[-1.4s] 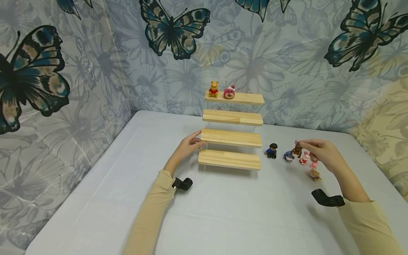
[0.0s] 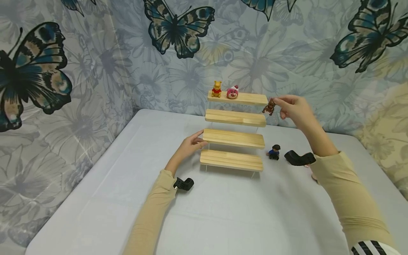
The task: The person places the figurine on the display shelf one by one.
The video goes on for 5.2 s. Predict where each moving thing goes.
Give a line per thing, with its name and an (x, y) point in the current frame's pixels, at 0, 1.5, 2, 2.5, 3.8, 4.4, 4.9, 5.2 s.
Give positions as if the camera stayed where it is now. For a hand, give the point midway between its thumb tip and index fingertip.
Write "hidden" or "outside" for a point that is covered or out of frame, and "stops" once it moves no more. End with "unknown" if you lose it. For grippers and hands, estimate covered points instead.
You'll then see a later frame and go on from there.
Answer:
brown reindeer figurine: (270, 107) (249, 93) stops
right hand: (279, 99) (257, 85) (260, 81) (275, 79) (343, 144) (333, 170) (328, 173) (326, 172)

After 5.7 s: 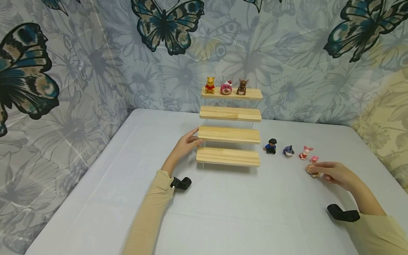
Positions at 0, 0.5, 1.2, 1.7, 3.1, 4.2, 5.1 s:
round beige figurine: (312, 170) (312, 169) (313, 160) (309, 149) (293, 107) (264, 88) (256, 90)
right hand: (318, 168) (318, 168) (320, 159) (315, 148) (298, 104) (269, 85) (262, 86)

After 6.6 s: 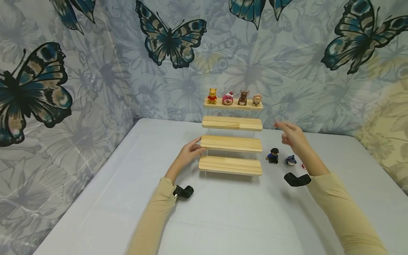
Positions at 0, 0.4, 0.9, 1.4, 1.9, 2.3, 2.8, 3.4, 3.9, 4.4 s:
right hand: (281, 123) (283, 132) (283, 143) (282, 147) stops

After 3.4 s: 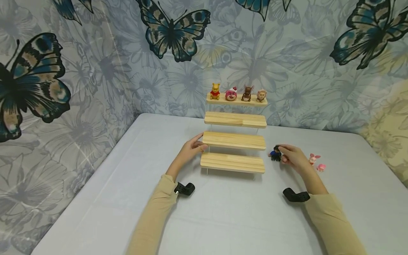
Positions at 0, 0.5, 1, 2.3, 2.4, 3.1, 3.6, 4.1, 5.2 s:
blue-shirted figurine with black hat: (275, 154) (275, 153) (274, 153) (272, 127) (272, 126) (259, 120) (237, 118) (218, 113) (214, 113)
right hand: (285, 146) (284, 145) (283, 144) (281, 119) (280, 117) (267, 110) (245, 108) (226, 104) (221, 104)

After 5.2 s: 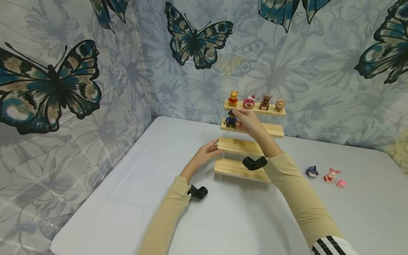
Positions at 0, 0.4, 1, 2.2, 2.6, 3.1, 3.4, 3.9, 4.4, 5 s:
blue-gray Eeyore figurine: (312, 172) (312, 172) (312, 172) (312, 172) (312, 172) (314, 171) (312, 171) (312, 169) (312, 164) (312, 159)
right hand: (239, 111) (261, 122) (300, 138) (320, 160) (323, 165) (322, 169) (321, 171) (320, 167) (321, 161) (321, 157)

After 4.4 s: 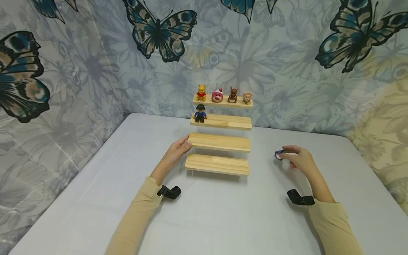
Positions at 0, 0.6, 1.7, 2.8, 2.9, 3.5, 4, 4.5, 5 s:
blue-gray Eeyore figurine: (279, 154) (279, 149) (268, 129) (226, 117) (223, 117) (215, 117) stops
right hand: (287, 151) (287, 147) (276, 124) (233, 112) (229, 112) (221, 111) (221, 111) (224, 114) (238, 117)

